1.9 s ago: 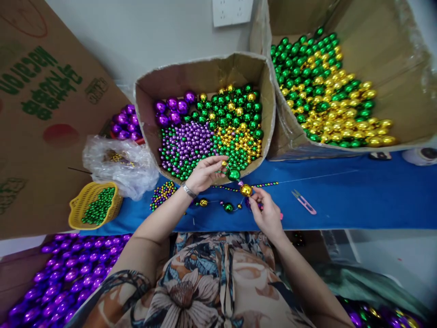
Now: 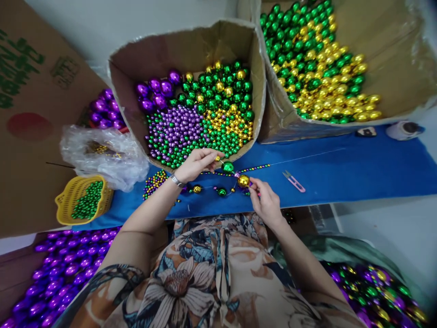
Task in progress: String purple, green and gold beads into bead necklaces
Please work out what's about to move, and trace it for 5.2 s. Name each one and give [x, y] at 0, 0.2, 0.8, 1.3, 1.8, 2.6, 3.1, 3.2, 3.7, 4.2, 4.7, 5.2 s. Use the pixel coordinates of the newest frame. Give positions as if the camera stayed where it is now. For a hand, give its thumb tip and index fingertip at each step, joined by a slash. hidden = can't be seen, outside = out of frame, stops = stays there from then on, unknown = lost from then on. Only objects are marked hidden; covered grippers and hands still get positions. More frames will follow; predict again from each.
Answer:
purple, green and gold bead strand: [210, 190] [213, 190] [221, 192] [219, 197] [207, 190] [193, 183] [206, 185] [206, 185] [221, 184] [205, 182] stops
long beading needle: [236, 174] [242, 171] [243, 175] [250, 162] [279, 146] [421, 140] [248, 163] [234, 169] [269, 128] [277, 123] [297, 136] [261, 144]
small gold bead: [218, 159] [227, 157] hidden hidden hidden hidden hidden hidden hidden hidden hidden hidden
left hand: [219, 154]/[224, 156] [229, 156]/[229, 151] [245, 176]/[247, 172] [254, 156]/[255, 158] [262, 199]/[264, 175] [230, 195]/[233, 179] [211, 161]/[212, 158] [198, 147]/[199, 145] [235, 166]/[243, 165] [250, 182]/[249, 178] [244, 184]/[241, 186] [177, 97]/[171, 87]
right hand: [252, 189]/[249, 177] [260, 184]/[257, 173] [244, 186]/[241, 175] [250, 177]/[243, 169] [268, 171]/[262, 161] [411, 149]/[397, 146] [251, 180]/[245, 173] [241, 183]/[235, 176] [261, 161]/[253, 156] [268, 159]/[258, 154] [278, 159]/[272, 153] [256, 171]/[250, 166]

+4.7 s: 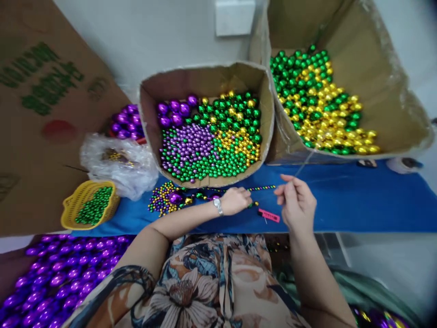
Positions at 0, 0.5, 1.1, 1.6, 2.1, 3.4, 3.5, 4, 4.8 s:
long beading needle: [303, 164] [268, 166] [239, 182] [230, 182] [232, 182] [225, 189] [226, 189] [231, 186] [234, 191]
large purple bead: [184, 109] [183, 110] [207, 143] [210, 161] [218, 167] [213, 169] [214, 169] [214, 166] [223, 178]
left hand: [249, 202]/[246, 204] [194, 117]/[189, 109] [202, 134]/[209, 137] [201, 150]/[214, 155] [215, 162]/[222, 156] [209, 161]/[211, 158] [210, 161]/[211, 158] [216, 161]/[213, 154] [225, 177]/[221, 166]
right hand: [286, 183]/[279, 176] [263, 191]/[257, 186] [245, 195]/[239, 189] [244, 201]/[238, 195] [245, 199]/[239, 192] [240, 207]/[234, 201] [241, 207]/[235, 201] [248, 206]/[241, 200] [243, 203]/[238, 198]

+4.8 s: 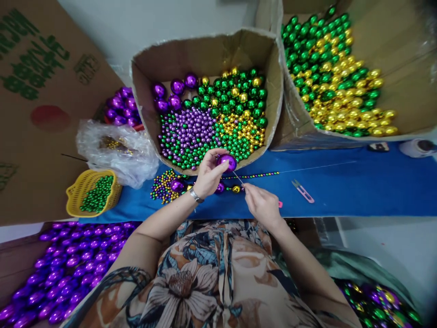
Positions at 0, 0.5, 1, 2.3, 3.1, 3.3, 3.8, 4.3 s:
long beading needle: [238, 179] [242, 170] [241, 171] [241, 184] [248, 173] [248, 164] [233, 171] [231, 179]
large purple bead: [227, 164] [247, 176] [245, 178] [238, 199] [245, 195] stops
medium gold bead: hidden hidden hidden hidden [248, 112] [241, 129] [217, 158] [218, 168]
left hand: [229, 163]/[225, 152] [218, 154]/[219, 150] [221, 163]/[222, 163] [238, 180]/[237, 180] [250, 117]/[252, 104] [245, 133]/[245, 122] [220, 165]/[219, 152] [222, 174]/[223, 158]
right hand: [248, 191]/[242, 186] [254, 189]/[249, 188] [254, 190]/[249, 189] [247, 195]/[243, 187] [252, 185]/[244, 183] [255, 185]/[248, 178] [248, 188]/[242, 182] [245, 191]/[241, 185]

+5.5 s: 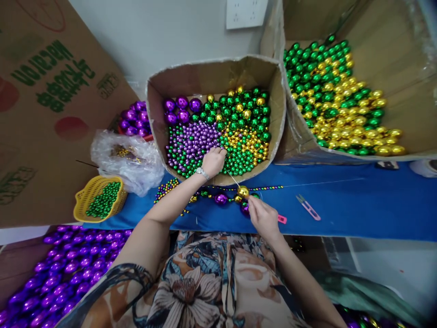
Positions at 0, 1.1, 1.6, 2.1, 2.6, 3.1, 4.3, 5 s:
long beading needle: [237, 184] [249, 178] [255, 175] [240, 178] [240, 180] [243, 184] [251, 186] [263, 185]
medium gold bead: [243, 192] [255, 188] [263, 189] [249, 191] [248, 192] [249, 194] [258, 193] [272, 197]
medium green bead: hidden hidden [258, 141] [235, 161] [233, 168] [236, 173] [252, 177] [261, 177]
small purple bead: hidden [248, 180] [254, 180] [242, 182] [241, 183] [242, 185] hidden [257, 187]
left hand: [225, 157]/[228, 157] [260, 146]/[263, 138] [262, 143]/[263, 137] [235, 156]/[231, 154] [239, 170]/[232, 162] [242, 179]/[232, 164] [260, 180]/[252, 166] [263, 157]/[265, 157]
right hand: [249, 202]/[246, 197] [258, 200]/[253, 195] [264, 200]/[258, 196] [253, 203]/[249, 199] [253, 203]/[249, 198] [254, 203]/[250, 199] [257, 203]/[259, 194] [268, 207]/[273, 197]

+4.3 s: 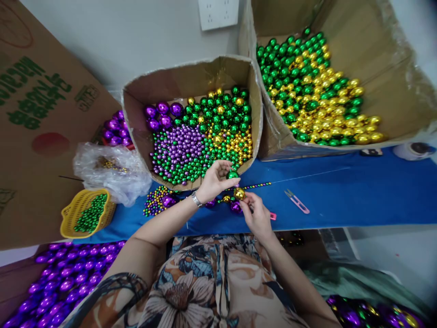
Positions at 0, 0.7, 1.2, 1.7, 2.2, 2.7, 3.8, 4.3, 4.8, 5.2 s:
purple, green and gold bead strand: [211, 202] [211, 202] [211, 202] [211, 202] [231, 206] [227, 205] [206, 208] [190, 217] [184, 207] [184, 207]
long beading needle: [236, 186] [248, 185] [238, 185] [235, 189] [260, 186] [256, 180] outside [303, 168] [256, 174] [240, 180]
medium gold bead: [239, 193] [250, 195] [243, 197] [241, 197] [218, 218] stops
medium green bead: [234, 178] [245, 176] [234, 179] [231, 181] [253, 195] [252, 199] [267, 199] [236, 214] stops
small gold bead: hidden hidden [224, 162] [227, 172] hidden hidden [279, 196] [242, 209] stops
small purple bead: hidden [246, 186] [239, 187] [237, 188] hidden hidden [257, 205] [227, 217] stops
left hand: [239, 180]/[233, 166] [247, 156]/[249, 156] [224, 163]/[226, 157] [224, 176]/[224, 172] [257, 186]/[256, 184] [248, 185]/[250, 172] [217, 213]/[226, 211] [223, 191]/[222, 186] [190, 130]/[193, 127] [179, 116]/[174, 101]
right hand: [243, 203]/[245, 194] [254, 206]/[258, 195] [248, 207]/[248, 195] [246, 207]/[247, 195] [264, 200]/[261, 187] [262, 195]/[257, 191] outside [292, 188]/[286, 180] [260, 198]/[255, 192] [244, 195]/[239, 190]

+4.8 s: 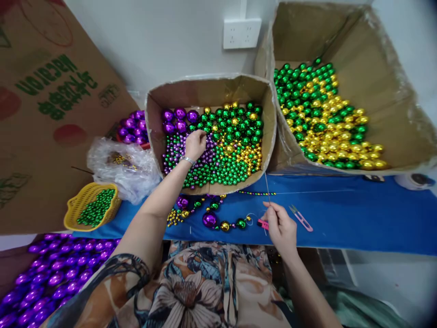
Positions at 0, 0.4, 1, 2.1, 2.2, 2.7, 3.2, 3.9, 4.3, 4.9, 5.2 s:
long beading needle: [267, 187] [251, 190] [229, 185] [233, 197] [234, 198] [250, 186] [241, 185] [237, 190] [241, 206] [239, 196] [236, 188]
large purple bead: [193, 117] [193, 116] [217, 159] [222, 180] [223, 182] [254, 193] [249, 197] [244, 199] [239, 209] [241, 210] [247, 209]
left hand: [205, 137]/[207, 135] [195, 123]/[193, 109] [214, 154]/[217, 154] [229, 184]/[220, 166] [232, 189]/[220, 166] [236, 179]/[238, 178] [232, 178]/[234, 176] [230, 179]/[232, 175] [236, 200]/[235, 200] [236, 154]/[237, 146] [230, 162]/[232, 155]
right hand: [269, 211]/[264, 204] [254, 206]/[249, 201] [240, 206]/[234, 201] [240, 209]/[236, 205] [240, 208]/[236, 205] [258, 209]/[255, 206] [255, 212]/[250, 209] [253, 213]/[250, 208] [248, 213]/[246, 210] [244, 206]/[239, 201] [250, 205]/[246, 200]

